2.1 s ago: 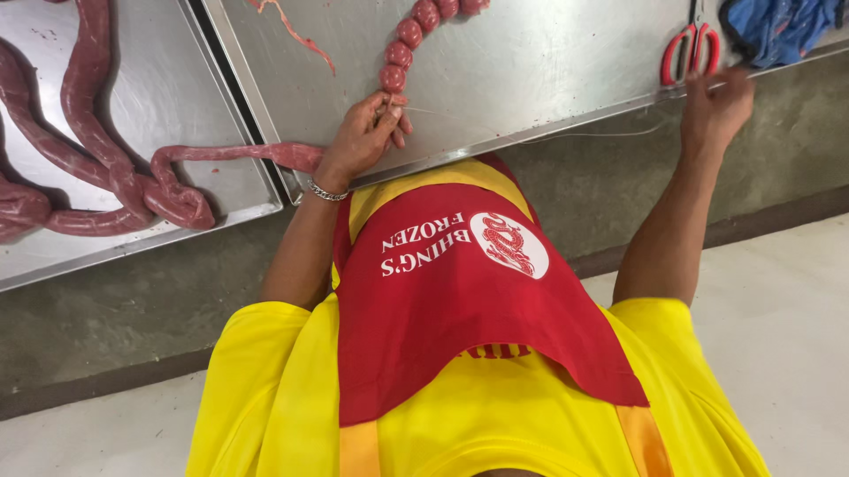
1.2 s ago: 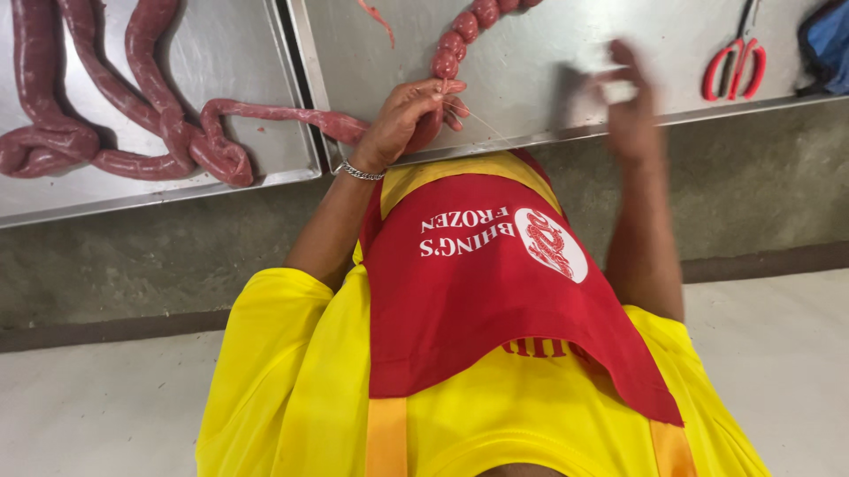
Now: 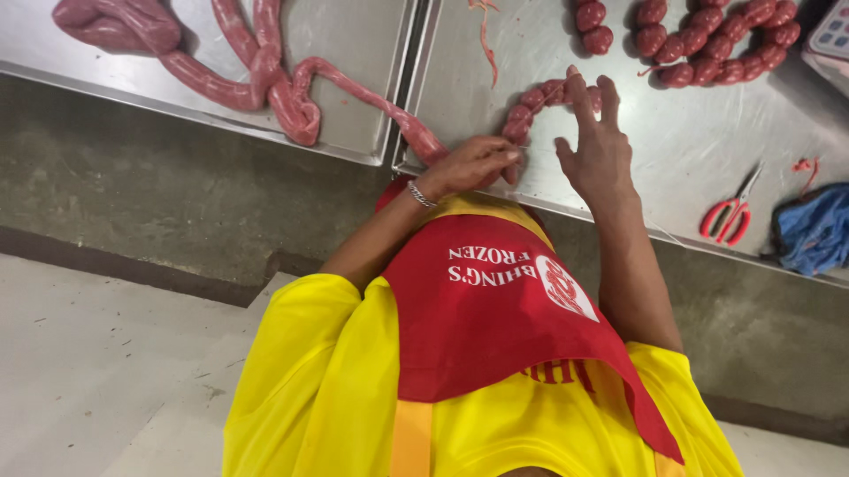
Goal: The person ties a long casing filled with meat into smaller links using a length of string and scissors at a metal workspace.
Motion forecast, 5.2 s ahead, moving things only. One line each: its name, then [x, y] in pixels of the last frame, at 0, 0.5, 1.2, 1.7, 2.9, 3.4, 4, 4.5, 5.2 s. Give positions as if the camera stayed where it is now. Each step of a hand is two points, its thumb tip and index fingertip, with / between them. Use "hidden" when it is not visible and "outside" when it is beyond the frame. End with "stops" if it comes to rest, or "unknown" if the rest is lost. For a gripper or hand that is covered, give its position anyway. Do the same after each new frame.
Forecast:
long meat-filled sausage casing: [422, 139] [413, 141] [417, 139] [428, 142] [414, 135] [427, 141] [460, 164] [424, 152] [497, 172]
thin white string: [663, 233] [543, 179] [602, 226] [613, 238] [552, 181] [730, 249] [566, 179] [566, 179] hidden
left hand: [511, 158]/[516, 165] [503, 128]/[522, 142] [507, 120]/[510, 133] [517, 141]/[516, 158] [496, 121]/[498, 134] [519, 163]/[521, 147] [445, 172]/[439, 151] [509, 195]/[516, 146] [468, 170]/[453, 171]
right hand: [547, 151]/[563, 86] [549, 227]/[520, 187] [649, 259]/[645, 255] [644, 280]/[641, 286] [586, 266]/[586, 259] [672, 288]/[686, 289] [532, 140]/[528, 103] [646, 166]/[655, 144] [656, 177]/[670, 181]

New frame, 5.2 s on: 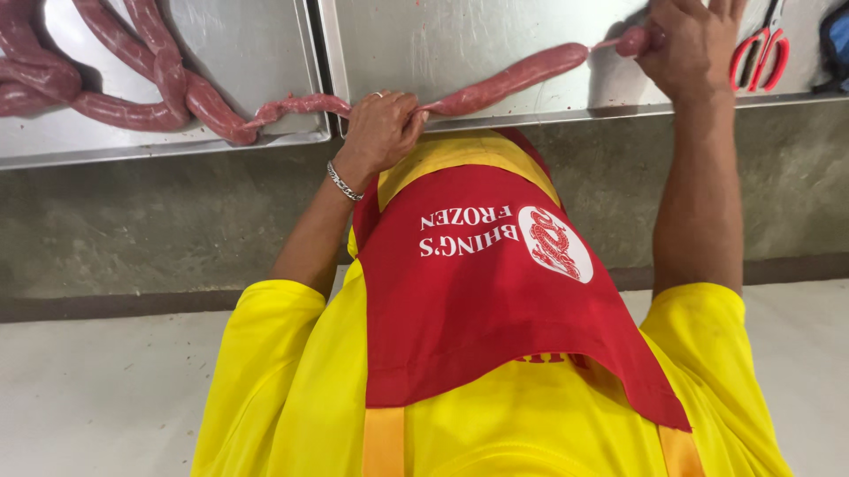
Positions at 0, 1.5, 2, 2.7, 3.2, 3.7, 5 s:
long meat-filled sausage casing: [458, 102] [370, 81] [364, 81] [330, 126] [352, 110] [386, 78] [368, 47]
left hand: [423, 113]/[408, 119] [312, 128]/[291, 105] [326, 125]/[276, 110] [343, 124]/[326, 125] [338, 125]/[310, 136] [328, 96]/[298, 105] [334, 26]/[321, 43]
right hand: [647, 40]/[665, 39] [604, 21]/[610, 7] [618, 31]/outside [349, 119]/[307, 45] [473, 34]/[461, 4] [488, 59]/[493, 16] outside

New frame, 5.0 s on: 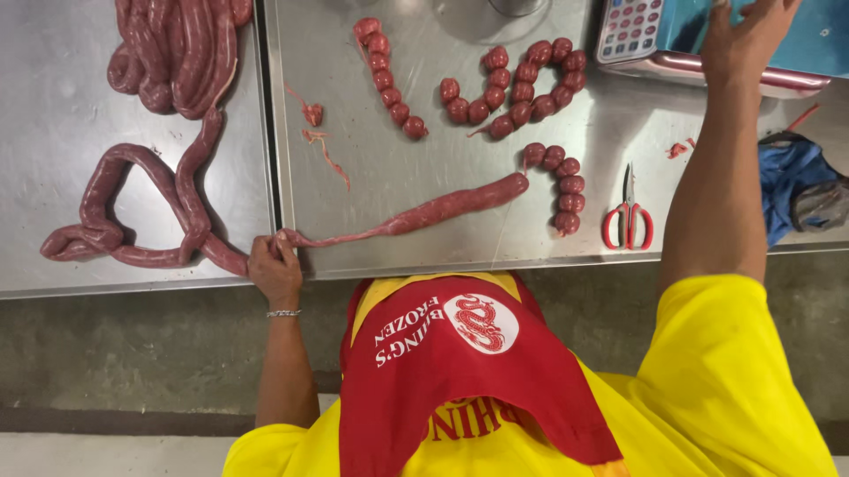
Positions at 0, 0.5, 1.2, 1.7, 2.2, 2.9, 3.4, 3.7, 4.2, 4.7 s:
long meat-filled sausage casing: [305, 241] [300, 244] [292, 233] [213, 225] [213, 225] [213, 225] [281, 234] [277, 242] [242, 255] [240, 243]
small metal pricking pin: hidden hidden hidden [576, 177] [544, 250] [533, 232] [524, 219] [542, 227] [503, 231] [411, 213]
left hand: [284, 230]/[277, 240] [277, 239]/[270, 248] [279, 235]/[262, 239] [358, 433]/[392, 395] outside [247, 459]/[263, 448] [422, 228]/[409, 189] [408, 227]/[403, 209] [397, 244]/[374, 235] [387, 239]/[377, 233]
right hand: [727, 12]/outside outside [717, 37]/[696, 42] [570, 191]/[569, 195] [572, 244]/[571, 248] [559, 272]/[557, 276] [522, 234]/[534, 216] [531, 212]/[533, 186] [506, 239]/[503, 225] [413, 213]/[410, 211]

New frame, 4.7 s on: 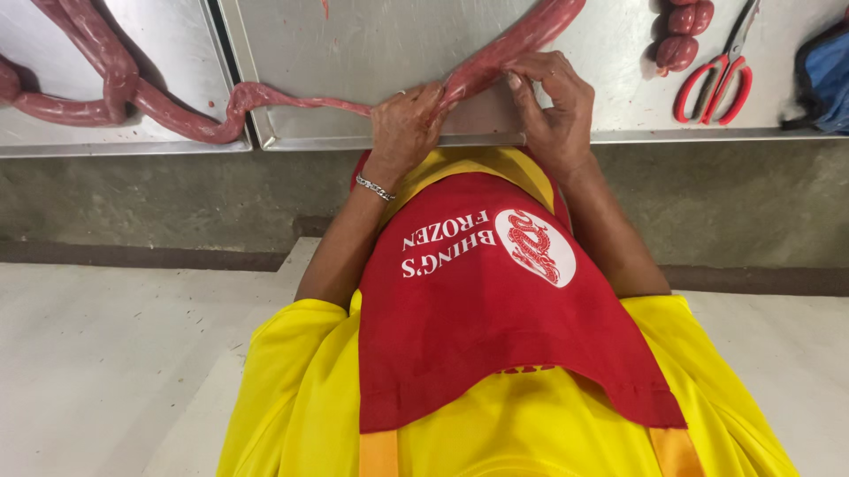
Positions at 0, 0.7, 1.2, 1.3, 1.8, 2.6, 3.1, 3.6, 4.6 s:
long meat-filled sausage casing: [252, 95] [257, 93] [414, 116] [423, 105] [425, 98] [436, 71] [436, 66] [455, 62] [322, 67]
thin white string: [609, 90] [609, 90] [609, 90] [609, 90] [609, 90] [680, 175] [594, 21] [694, 181] hidden
left hand: [454, 105]/[440, 94] [459, 108]/[450, 95] [438, 123]/[417, 109] [447, 119]/[420, 96] [550, 71]/[543, 30] [558, 40]/[546, 75] [567, 43]/[559, 61] [570, 39]/[559, 77] [519, 31]/[515, 49]
right hand: [511, 73]/[508, 70] [531, 54]/[526, 54] outside outside outside/[805, 4] [759, 196]/[765, 173] [618, 22]/outside [817, 282]/[840, 263] unknown

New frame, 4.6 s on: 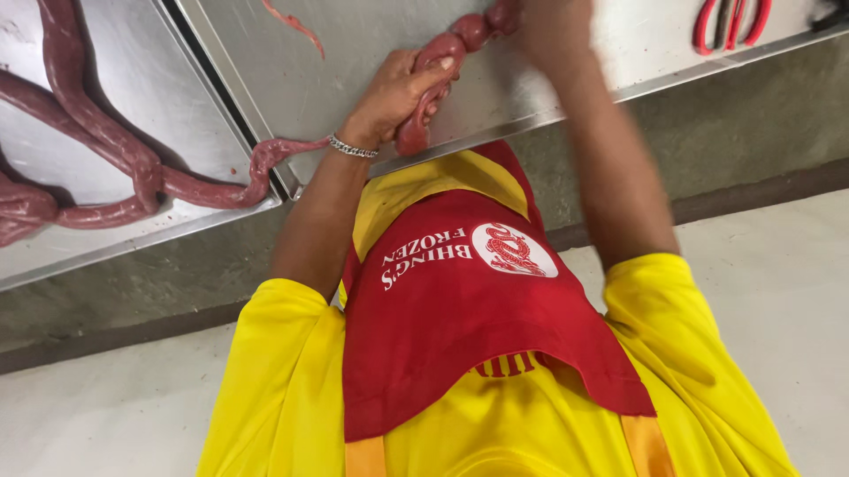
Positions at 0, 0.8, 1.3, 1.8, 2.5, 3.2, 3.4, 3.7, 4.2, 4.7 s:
long meat-filled sausage casing: [279, 148] [283, 159] [283, 158] [274, 162] [281, 169] [265, 157] [271, 150] [272, 157] [273, 157] [270, 164]
thin white string: hidden [529, 169] [531, 140] [724, 48] [466, 121] [596, 73] [587, 75] [592, 82] [771, 25] [664, 127]
left hand: [444, 65]/[447, 79] [438, 72]/[449, 105] [411, 83]/[430, 64] [411, 86]/[411, 104] [391, 79]/[404, 97] [392, 86]/[400, 92] [393, 64]/[410, 83] [408, 74]/[424, 82] [408, 69]/[421, 79] [401, 76]/[413, 101]

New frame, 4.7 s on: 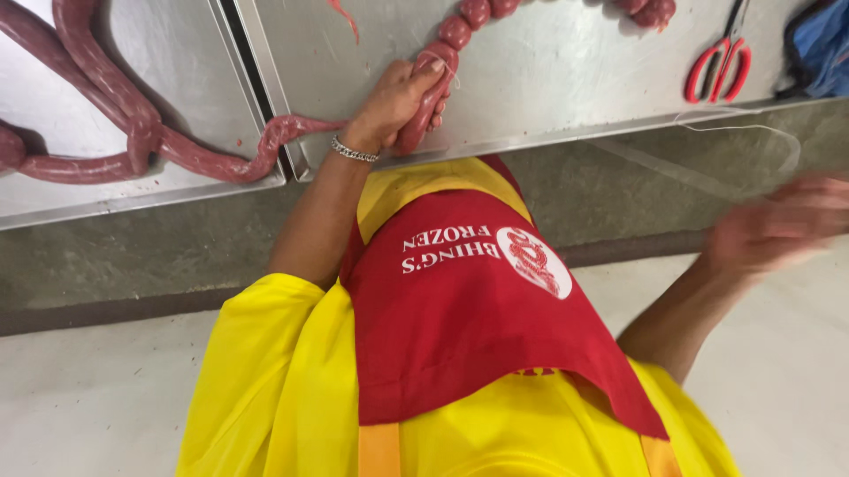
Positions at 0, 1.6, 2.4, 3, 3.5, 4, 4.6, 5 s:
long meat-filled sausage casing: [285, 127] [280, 129] [297, 126] [301, 138] [283, 149] [294, 140] [292, 149] [293, 148]
thin white string: [650, 162] [452, 103] [485, 99] [642, 156] [451, 121] [448, 86] [498, 125] [462, 114]
left hand: [439, 65]/[444, 92] [394, 62]/[402, 88] [400, 70]/[410, 87] [413, 75]/[412, 106] [384, 63]/[378, 80] [403, 74]/[395, 95] [399, 66]/[390, 83] [397, 61]/[388, 80]
right hand: [793, 187]/[777, 176] [621, 231]/[614, 228] [533, 6]/outside [771, 181]/[751, 174] [595, 210]/[596, 224] [464, 29]/[462, 1] [628, 188]/[623, 182] [621, 200]/[621, 209]

